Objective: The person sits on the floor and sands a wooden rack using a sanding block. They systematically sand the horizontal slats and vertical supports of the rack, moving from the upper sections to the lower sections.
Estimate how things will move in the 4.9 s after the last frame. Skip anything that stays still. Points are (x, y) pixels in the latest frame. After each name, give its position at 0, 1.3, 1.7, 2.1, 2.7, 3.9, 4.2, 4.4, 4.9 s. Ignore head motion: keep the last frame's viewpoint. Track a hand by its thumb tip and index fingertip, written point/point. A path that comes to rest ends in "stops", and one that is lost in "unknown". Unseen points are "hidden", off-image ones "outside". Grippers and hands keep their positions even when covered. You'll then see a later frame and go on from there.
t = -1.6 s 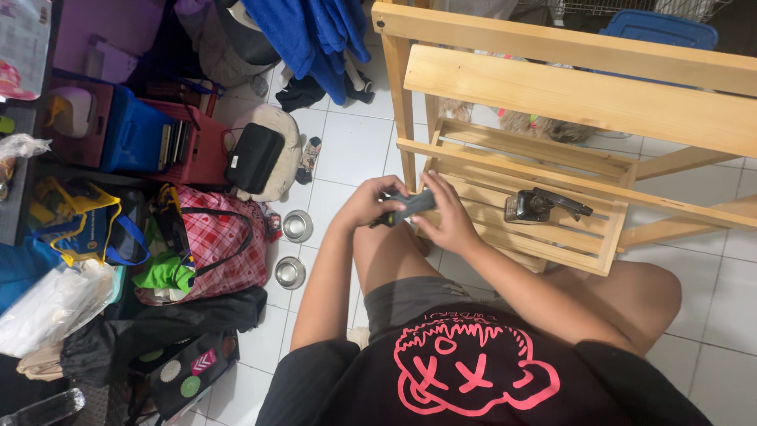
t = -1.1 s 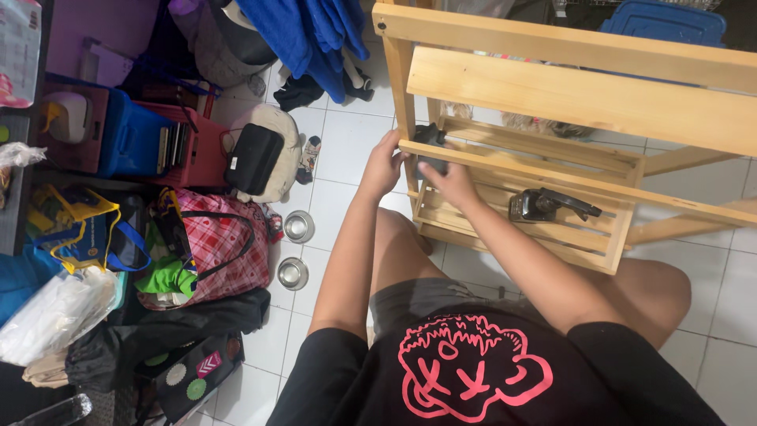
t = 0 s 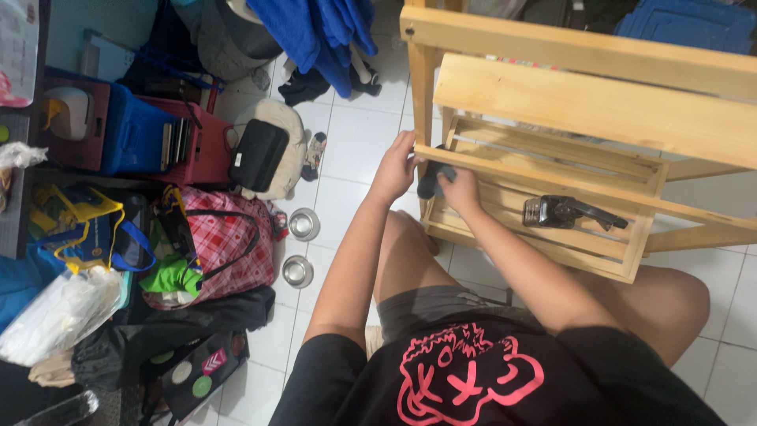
grey cloth pad with yellow trim: (433, 178) (506, 240) outside outside outside (641, 247) (692, 242) (735, 240) (709, 233)
left hand: (421, 157)/(424, 131) (460, 199)/(450, 180) outside outside outside outside outside outside outside
right hand: (437, 176)/(442, 168) (523, 246)/(520, 230) outside outside outside (662, 243)/(648, 236) (726, 245)/(712, 229) (746, 246)/(743, 226) (680, 226)/(720, 222)

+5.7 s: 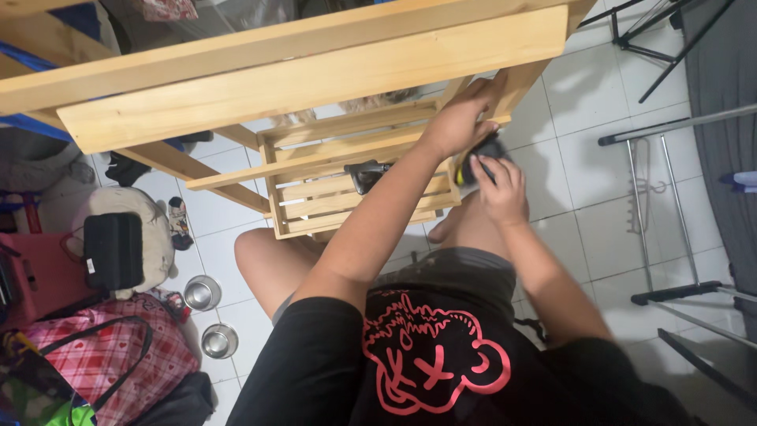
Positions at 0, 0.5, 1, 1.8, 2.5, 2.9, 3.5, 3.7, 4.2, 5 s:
grey cloth pad with yellow trim: (480, 160) (485, 151) (465, 148) (433, 175) (396, 136) (306, 154) (273, 165) (278, 143) (480, 159) (462, 131)
black spray bottle: (368, 176) (368, 176) (368, 176) (368, 176) (368, 176) (368, 176) (368, 176) (368, 176) (368, 176) (310, 202)
left hand: (495, 129)/(504, 69) (491, 135)/(504, 75) (424, 156)/(420, 135) (364, 159)/(355, 145) (257, 176)/(240, 173) (260, 179)/(234, 165) (241, 169)/(181, 155) (281, 197)/(216, 170) (375, 201)/(345, 187) (302, 200)/(295, 190)
right hand: (481, 182)/(474, 164) (456, 161)/(457, 145) (454, 174)/(447, 156) (451, 184)/(443, 169) (383, 139)/(387, 136) (288, 160)/(291, 156) (229, 171)/(231, 173) (299, 131)/(298, 127) (512, 160)/(495, 152) (493, 132)/(471, 120)

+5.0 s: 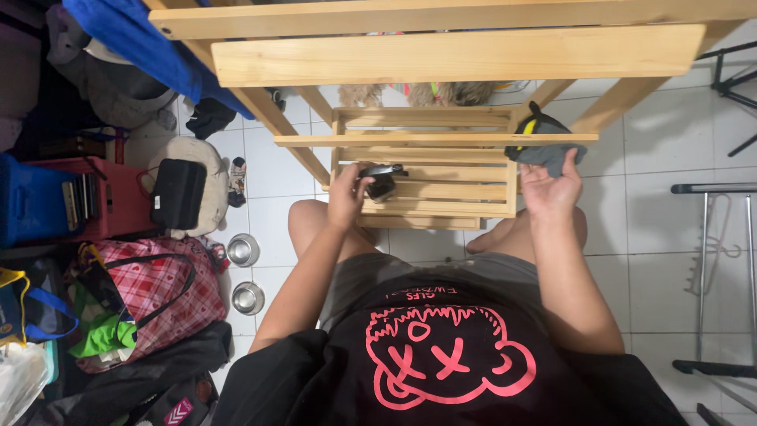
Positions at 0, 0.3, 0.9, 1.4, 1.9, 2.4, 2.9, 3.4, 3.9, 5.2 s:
grey cloth pad with yellow trim: (543, 143) (546, 142) (534, 137) (407, 146) (421, 148) (361, 148) (329, 149) (347, 153) (438, 158) (398, 150)
black spray bottle: (380, 180) (347, 179) (324, 187) stops
left hand: (372, 176)/(368, 166) (338, 176)/(333, 162) (276, 128)/(271, 107) (274, 129)/(274, 109) (269, 129)/(273, 108) (274, 131)/(274, 110) (299, 133)/(266, 115) (290, 135)/(264, 115) (287, 137)/(263, 116) (292, 135)/(273, 114)
right hand: (576, 149)/(555, 135) (578, 151)/(560, 133) (557, 144)/(542, 133) (422, 150)/(416, 148) (427, 155)/(424, 147) (363, 157)/(363, 145) (326, 158)/(321, 149) (351, 157)/(347, 150) (447, 157)/(445, 153) (405, 154)/(405, 148)

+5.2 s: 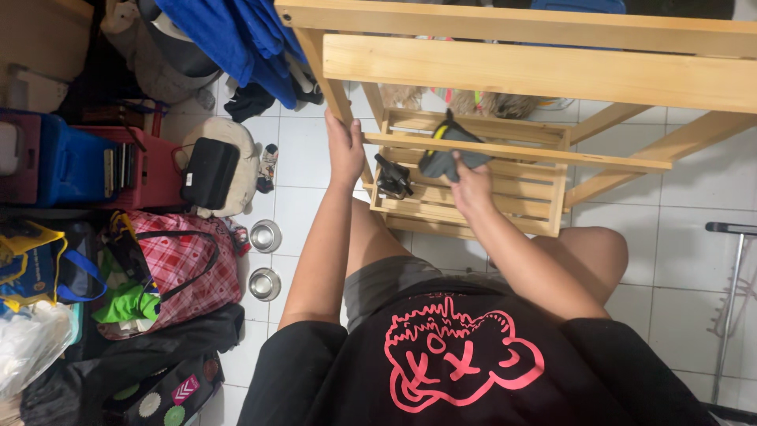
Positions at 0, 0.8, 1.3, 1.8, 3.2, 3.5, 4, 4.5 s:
grey cloth pad with yellow trim: (451, 150) (495, 182) (567, 203) (625, 189) (694, 129) (705, 143) (693, 151) (690, 154)
black spray bottle: (394, 179) (394, 179) (409, 168) (381, 186) (361, 133) (363, 124) (358, 76) (371, 103)
wooden slatted rack: (511, 121) (511, 121) (511, 121) (511, 121) (506, 112) (510, 113) (515, 97) (509, 100)
left hand: (355, 121)/(339, 98) (403, 205)/(363, 157) (417, 168)/(409, 159) (373, 171)/(367, 169) (362, 112)/(343, 81) (372, 111)/(355, 77) (373, 109)/(364, 88) (395, 145)/(379, 129)
right hand: (457, 155)/(458, 149) (487, 186)/(490, 183) (564, 204)/(570, 195) (612, 192)/(648, 174) (688, 126)/(707, 120) (702, 137)/(732, 134) (689, 136)/(711, 126) (689, 137)/(736, 128)

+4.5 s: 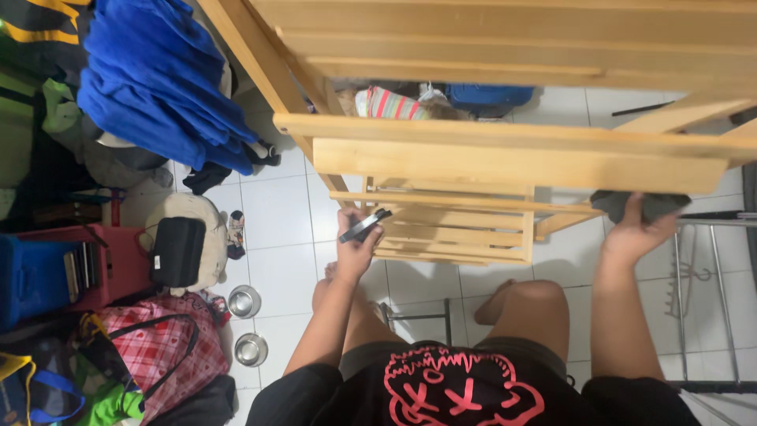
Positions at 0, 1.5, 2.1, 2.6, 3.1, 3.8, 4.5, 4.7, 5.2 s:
grey cloth pad with yellow trim: (639, 206) (471, 221) (500, 230) (504, 223) (504, 231) (505, 239) (385, 218) (386, 221) (392, 227)
black spray bottle: (364, 227) (428, 262) (429, 257) (362, 256) (437, 227) (467, 164) (474, 171) stops
wooden slatted rack: (479, 178) (480, 161) stops
left hand: (381, 226)/(362, 213) (447, 262)/(442, 246) (460, 263)/(441, 229) (382, 252)/(369, 231) (460, 240)/(466, 226) (492, 170)/(484, 147) (371, 240)/(365, 227) stops
right hand: (634, 192)/(670, 183) (483, 228)/(477, 212) (514, 238)/(507, 227) (512, 227)/(511, 217) (507, 235)/(512, 223) (508, 246)/(510, 235) (390, 233)/(385, 221) (383, 241)/(377, 235) (405, 237)/(394, 239)

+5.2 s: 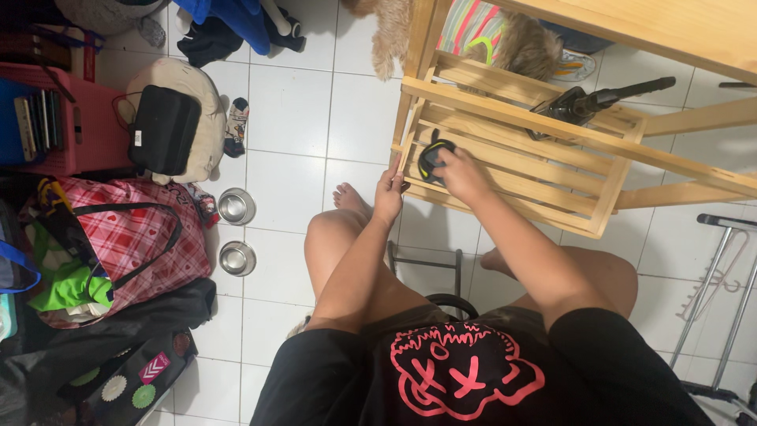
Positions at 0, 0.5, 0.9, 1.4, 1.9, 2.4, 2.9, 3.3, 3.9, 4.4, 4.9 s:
grey cloth pad with yellow trim: (435, 160) (481, 171) (424, 155) (486, 175) (524, 185) (418, 158) (475, 177) (471, 174) (438, 175) (487, 185) (444, 176)
left hand: (400, 172)/(400, 155) (404, 173)/(402, 157) (405, 176)/(403, 159) (404, 175)/(403, 161) (407, 173)/(398, 163) (406, 175)/(402, 174) (407, 176)/(403, 177) (405, 183)/(402, 181) (401, 181)/(407, 181) (408, 187)/(413, 188) (420, 199)/(404, 179)
right hand: (448, 175)/(433, 175) (488, 185)/(475, 180) (428, 172)/(421, 171) (490, 189)/(482, 187) (519, 194)/(512, 186) (422, 177)/(415, 173) (486, 193)/(476, 192) (475, 189)/(464, 180) (451, 193)/(436, 189) (500, 203)/(483, 198) (456, 194)/(439, 188)

